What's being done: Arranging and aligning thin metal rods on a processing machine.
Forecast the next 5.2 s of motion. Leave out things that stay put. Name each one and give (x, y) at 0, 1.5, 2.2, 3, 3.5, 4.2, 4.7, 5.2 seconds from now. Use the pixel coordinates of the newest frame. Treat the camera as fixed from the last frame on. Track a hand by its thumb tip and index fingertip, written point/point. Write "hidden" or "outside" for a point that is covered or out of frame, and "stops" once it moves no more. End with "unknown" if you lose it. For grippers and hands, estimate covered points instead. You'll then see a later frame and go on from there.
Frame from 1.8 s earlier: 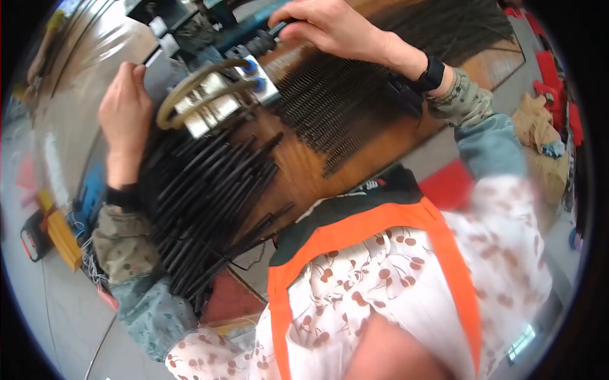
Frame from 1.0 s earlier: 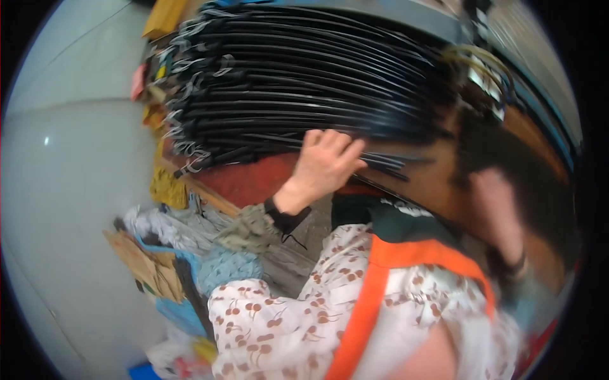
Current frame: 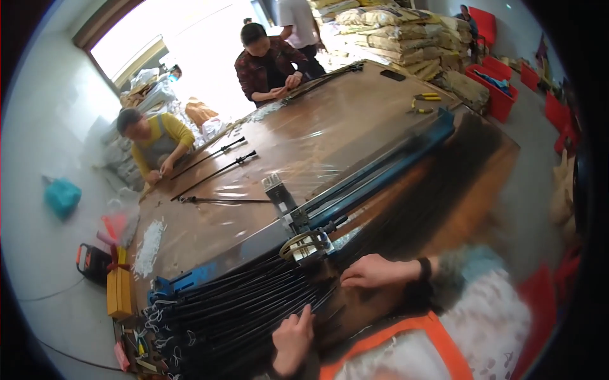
black tubular shaft: (276, 330) (318, 203) (232, 223) (199, 263) (237, 238) (249, 245) (259, 239) (267, 231)
long thin coil spring: hidden (445, 177) (344, 177) (239, 191) (361, 168) (352, 188) hidden hidden
left hand: (309, 318)/(305, 307) (323, 208)/(334, 198) (229, 227)/(231, 212) (201, 263)/(199, 252) (278, 219)/(273, 221) (285, 228)/(281, 231) (279, 230)/(275, 231) (270, 231)/(268, 233)
right hand: (346, 286)/(343, 281) (391, 189)/(389, 174) (372, 190)/(366, 182) (282, 230)/(286, 225) (408, 142)/(408, 141) (400, 168)/(392, 160) (375, 230)/(367, 218) (351, 233)/(351, 223)

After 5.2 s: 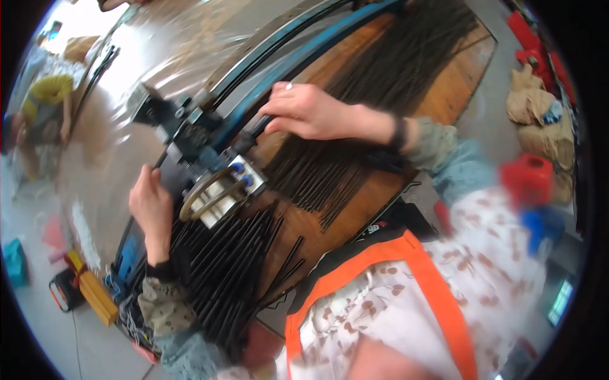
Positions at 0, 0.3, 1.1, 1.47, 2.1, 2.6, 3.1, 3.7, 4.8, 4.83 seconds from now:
black tubular shaft: (150, 176) (153, 172) (113, 187) (113, 187) hidden hidden hidden hidden hidden hidden
black tubular shaft: hidden hidden hidden (211, 260) (222, 261) (171, 116) (175, 129) (168, 107) (156, 238) (156, 239)
long thin coil spring: hidden hidden hidden hidden (345, 119) (368, 36) (385, 20) (378, 35) (285, 101) (282, 104)
left hand: (154, 172)/(154, 176) (155, 169)/(154, 173) (184, 241)/(179, 243) (241, 244)/(236, 240) (257, 243)/(257, 228) (192, 109)/(208, 69) (203, 120)/(221, 76) (196, 96)/(218, 55) (160, 229)/(165, 190) (164, 229)/(170, 190)
right hand: (271, 134)/(266, 117) (266, 130)/(259, 117) (404, 116)/(395, 116) (308, 199)/(303, 193) (301, 201)/(279, 195) (354, 37)/(350, 21) outside (373, 35)/(371, 9) (294, 106)/(288, 90) (292, 111)/(288, 96)

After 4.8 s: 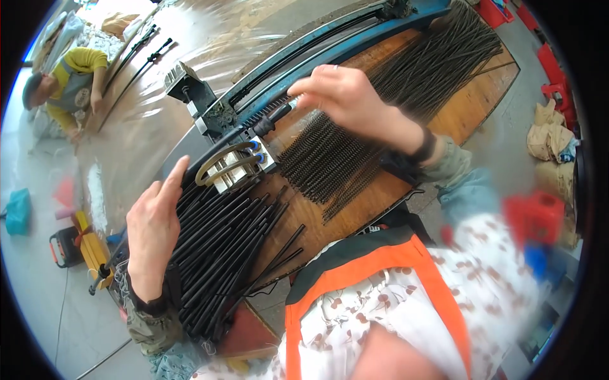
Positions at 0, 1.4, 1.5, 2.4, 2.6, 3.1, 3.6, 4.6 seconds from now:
black tubular shaft: (157, 198) (53, 207) (70, 206) (137, 184) (149, 172) (154, 173) (164, 162) (143, 152)
long thin coil spring: (293, 93) (266, 17) (219, 23) (306, 37) (306, 40) (295, 45) hidden hidden
left hand: (168, 191)/(180, 156) (67, 205)/(61, 192) (73, 207)/(66, 195) (158, 162)/(158, 156) (183, 133)/(179, 136) (190, 134)/(187, 133) (185, 135)/(182, 140) (197, 204)/(188, 199)
right hand: (302, 101)/(299, 86) (289, 67)/(285, 64) (223, 90)/(219, 86) outside outside (367, 10)/(357, 1) (325, 103)/(308, 85) (315, 144)/(307, 135)

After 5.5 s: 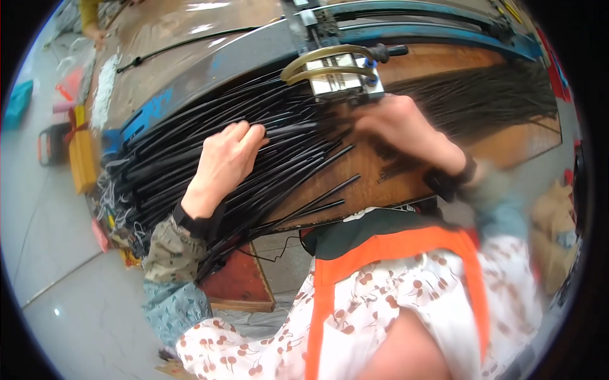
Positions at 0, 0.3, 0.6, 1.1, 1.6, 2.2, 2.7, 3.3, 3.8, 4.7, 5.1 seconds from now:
black tubular shaft: (214, 147) (244, 146) (235, 147) (275, 14) (224, 20) (213, 64) (114, 67) (124, 121) (133, 116) (214, 63) (213, 65)
long thin coil spring: hidden (457, 105) (446, 106) (485, 55) (471, 54) (416, 44) outside outside outside (401, 8) hidden
left hand: (265, 141)/(261, 132) (288, 141)/(296, 123) (303, 142)/(319, 122) (369, 14)/(388, 6) (280, 3)/outside (248, 54)/(269, 33) (120, 60)/(116, 46) (121, 123)/(116, 113) (127, 118)/(121, 107) (272, 31)/(266, 34) (259, 37)/(250, 42)
right hand: (364, 128)/(359, 117) (379, 121)/(365, 105) (373, 141)/(364, 111) (472, 56)/(478, 41) (458, 61)/(462, 30) (410, 53)/(423, 29) (339, 1)/outside (279, 7)/(280, 2) (317, 1)/(320, 1) (479, 18)/(480, 16) (437, 58)/(432, 43)

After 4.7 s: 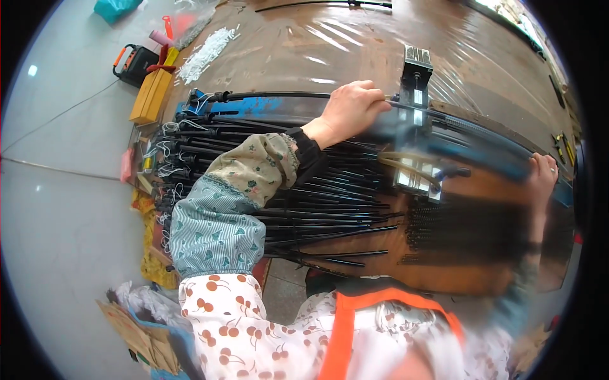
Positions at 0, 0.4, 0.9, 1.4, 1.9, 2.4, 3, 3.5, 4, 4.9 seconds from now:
black tubular shaft: (319, 95) (317, 97) (335, 97) (297, 57) (327, 59) (327, 59) (327, 59) (327, 59) (327, 59) hidden
black tubular shaft: hidden hidden hidden hidden (311, 185) (323, 184) (410, 110) (404, 82) (352, 95) (222, 96)
long thin coil spring: hidden hidden hidden hidden hidden (482, 239) (512, 208) (509, 169) (482, 184) outside
black machine lever: (460, 173) (460, 173) (458, 177) (450, 184) stops
left hand: (387, 104)/(381, 103) (374, 101)/(364, 101) (368, 99)/(363, 98) (322, 84)/(320, 79) (337, 191)/(332, 184) (353, 203)/(368, 191) (439, 140)/(460, 140) (446, 115)/(462, 111) (382, 113)/(402, 108) (229, 99)/(228, 87)
right hand: (535, 159)/(537, 157) (491, 185)/(493, 172) (449, 179)/(453, 169) (430, 228)/(440, 217) (413, 216)/(414, 205) (428, 222)/(435, 213) (503, 196)/(516, 182) (498, 183)/(516, 166) (470, 179)/(487, 165) (393, 112)/(394, 105)

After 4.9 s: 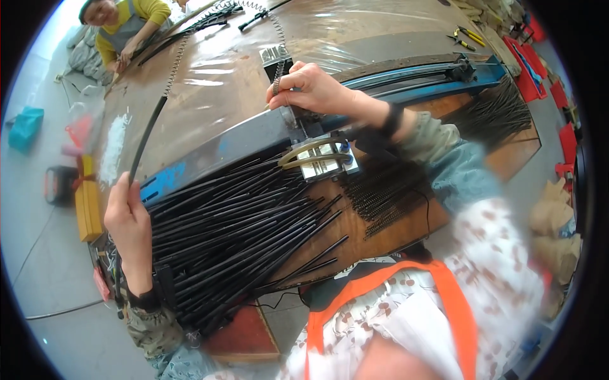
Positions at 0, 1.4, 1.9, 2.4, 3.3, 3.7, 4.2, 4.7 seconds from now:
black tubular shaft: (130, 182) (211, 142) (215, 140) (214, 129) (190, 132) (190, 132) (190, 132) hidden
black tubular shaft: hidden hidden hidden hidden (208, 210) (251, 218) (224, 222) (255, 115)
long thin coil spring: (224, 8) (366, 83) hidden hidden hidden hidden hidden hidden
long thin coil spring: hidden hidden hidden hidden hidden (401, 177) (395, 178) (419, 97)
left hand: (132, 183)/(126, 172) (265, 117)/(258, 121) (253, 123)/(245, 128) (238, 116)/(231, 117) (243, 202)/(236, 203) (318, 202)/(311, 200) (304, 211)/(297, 209) (271, 123)/(306, 94)
right hand: (273, 106)/(271, 100) (428, 77)/(422, 68) (387, 136)/(381, 122) (369, 174)/(366, 148) (362, 196)/(356, 193) (334, 201)/(332, 194) (349, 195)/(337, 185) (402, 107)/(408, 82)

